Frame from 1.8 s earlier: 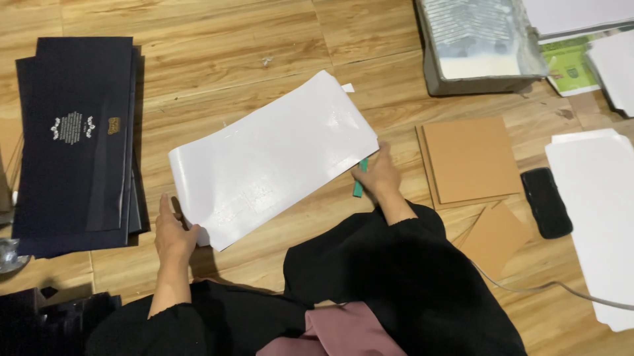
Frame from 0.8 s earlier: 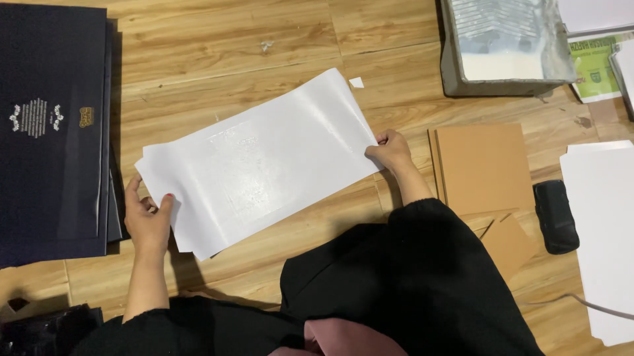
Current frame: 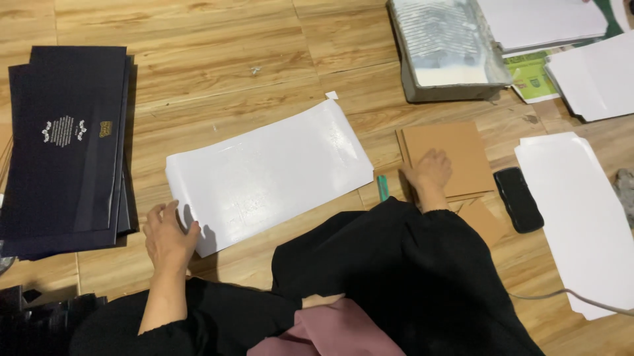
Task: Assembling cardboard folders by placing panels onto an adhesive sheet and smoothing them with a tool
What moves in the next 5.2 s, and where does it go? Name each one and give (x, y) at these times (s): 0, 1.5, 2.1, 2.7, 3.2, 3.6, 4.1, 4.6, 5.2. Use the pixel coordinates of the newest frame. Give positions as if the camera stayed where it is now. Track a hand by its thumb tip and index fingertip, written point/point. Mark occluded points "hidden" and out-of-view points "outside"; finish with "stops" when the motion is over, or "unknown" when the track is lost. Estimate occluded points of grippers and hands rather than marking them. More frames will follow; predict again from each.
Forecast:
large square cardboard panel: (448, 159) (274, 169) stops
left hand: (195, 224)/(175, 204) (240, 204)/(230, 187) (234, 195)/(230, 184) (234, 198)/(231, 190) stops
right hand: (401, 163)/(428, 155) (329, 169)/(327, 152) (322, 166)/(322, 149) (325, 168)/(323, 154) stops

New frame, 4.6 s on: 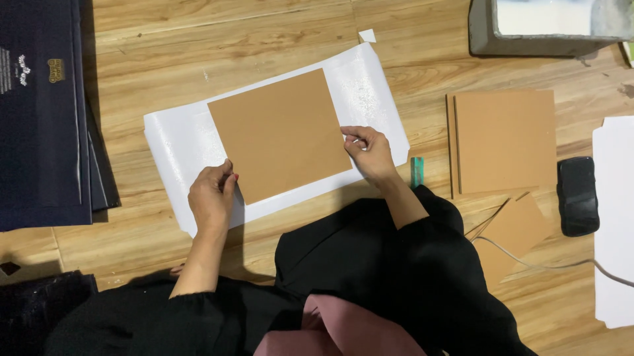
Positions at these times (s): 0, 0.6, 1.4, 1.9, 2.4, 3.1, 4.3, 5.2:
left hand: (234, 177)/(229, 166) (235, 176)/(230, 164) (234, 178)/(230, 165) (235, 178)/(231, 166) (236, 178)/(231, 167) (237, 179)/(232, 168) (237, 180)/(233, 170) (128, 193)/(76, 201)
right hand: (348, 144)/(344, 131) (350, 142)/(344, 129) (351, 144)/(344, 133) (351, 144)/(345, 134) (349, 143)/(343, 132) (350, 143)/(343, 133) (347, 144)/(343, 134) (443, 164)/(466, 98)

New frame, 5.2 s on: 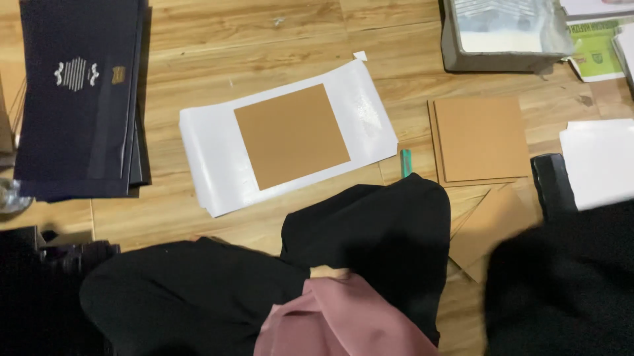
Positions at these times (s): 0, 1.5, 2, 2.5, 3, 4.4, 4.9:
left hand: (163, 167)/(123, 168) (278, 159)/(259, 125) (254, 167)/(234, 116) (251, 161)/(230, 104) (250, 161)/(232, 109) (279, 177)/(278, 157) (275, 180)/(277, 156)
right hand: (398, 87)/(415, 55) (322, 144)/(327, 109) (313, 138)/(305, 88) (326, 123)/(316, 85) (328, 124)/(316, 86) (354, 136)/(367, 131) (358, 104)/(361, 90)

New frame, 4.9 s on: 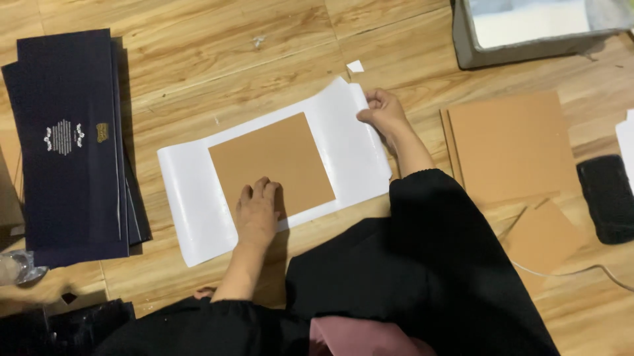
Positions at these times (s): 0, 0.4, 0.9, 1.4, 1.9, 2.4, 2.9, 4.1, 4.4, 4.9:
narrow cardboard panel: (542, 242) (542, 242) (542, 242) (542, 242) (528, 254) (526, 256) (548, 260) (338, 145) stops
left hand: (275, 215)/(275, 188) (268, 216)/(273, 190) (265, 218)/(275, 190) (275, 214)/(276, 193) (228, 240)/(206, 220) (149, 237)/(169, 240) (155, 230)/(157, 229) (332, 180)/(315, 137) stops
right hand: (357, 118)/(361, 101) (371, 130)/(375, 117) (407, 145)/(420, 131) (449, 168)/(495, 144) (502, 247)/(560, 275) (491, 246)/(568, 266) (572, 247)/(598, 240) (351, 131)/(359, 109) stops

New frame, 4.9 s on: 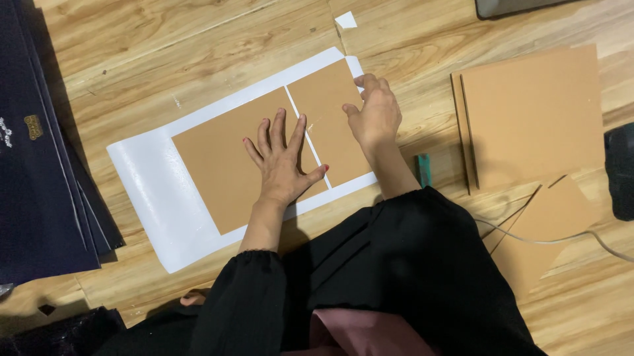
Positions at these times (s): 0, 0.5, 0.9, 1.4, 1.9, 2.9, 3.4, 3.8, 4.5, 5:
narrow cardboard panel: (331, 123) (360, 97) (325, 102) (343, 117) (337, 120) (335, 122) stops
left hand: (326, 170)/(303, 116) (323, 159)/(290, 112) (291, 120)/(307, 119) (328, 161)/(302, 117) (328, 170)/(304, 121) (325, 172)/(303, 120) stops
right hand: (347, 108)/(358, 83) (369, 82)/(377, 72) (335, 103)/(341, 78) (364, 109)/(368, 98) (359, 114)/(362, 91) (359, 117)/(362, 99) stops

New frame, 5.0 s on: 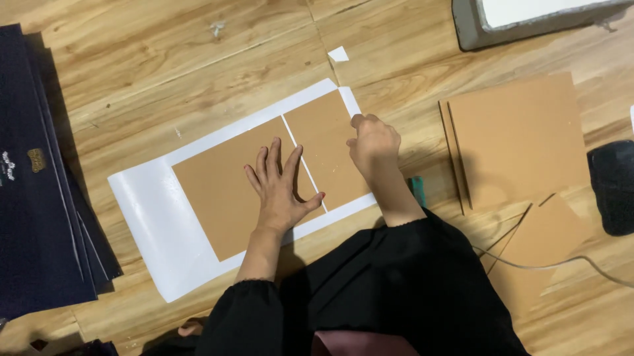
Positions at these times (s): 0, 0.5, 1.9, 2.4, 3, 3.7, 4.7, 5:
white adhesive sheet: (249, 189) (249, 189) (256, 181) (255, 183) (273, 182) stops
narrow cardboard panel: (328, 150) (327, 150) (349, 144) stops
narrow cardboard panel: (538, 247) (538, 247) (538, 247) (538, 247) (538, 247) (530, 244) (236, 275) (220, 285)
left hand: (323, 200)/(300, 150) (322, 199)/(300, 149) (133, 254)/(154, 252) (151, 253)/(140, 250) (171, 250)/(165, 243) (146, 265)/(127, 264) (151, 232)/(189, 232) (149, 223)/(165, 222)
right hand: (353, 141)/(354, 128) (352, 142)/(354, 127) (246, 240)/(240, 200) (228, 225)/(225, 183) (284, 194)/(288, 153) (506, 248)/(578, 256) (292, 244)/(199, 249) (185, 218)/(141, 252)

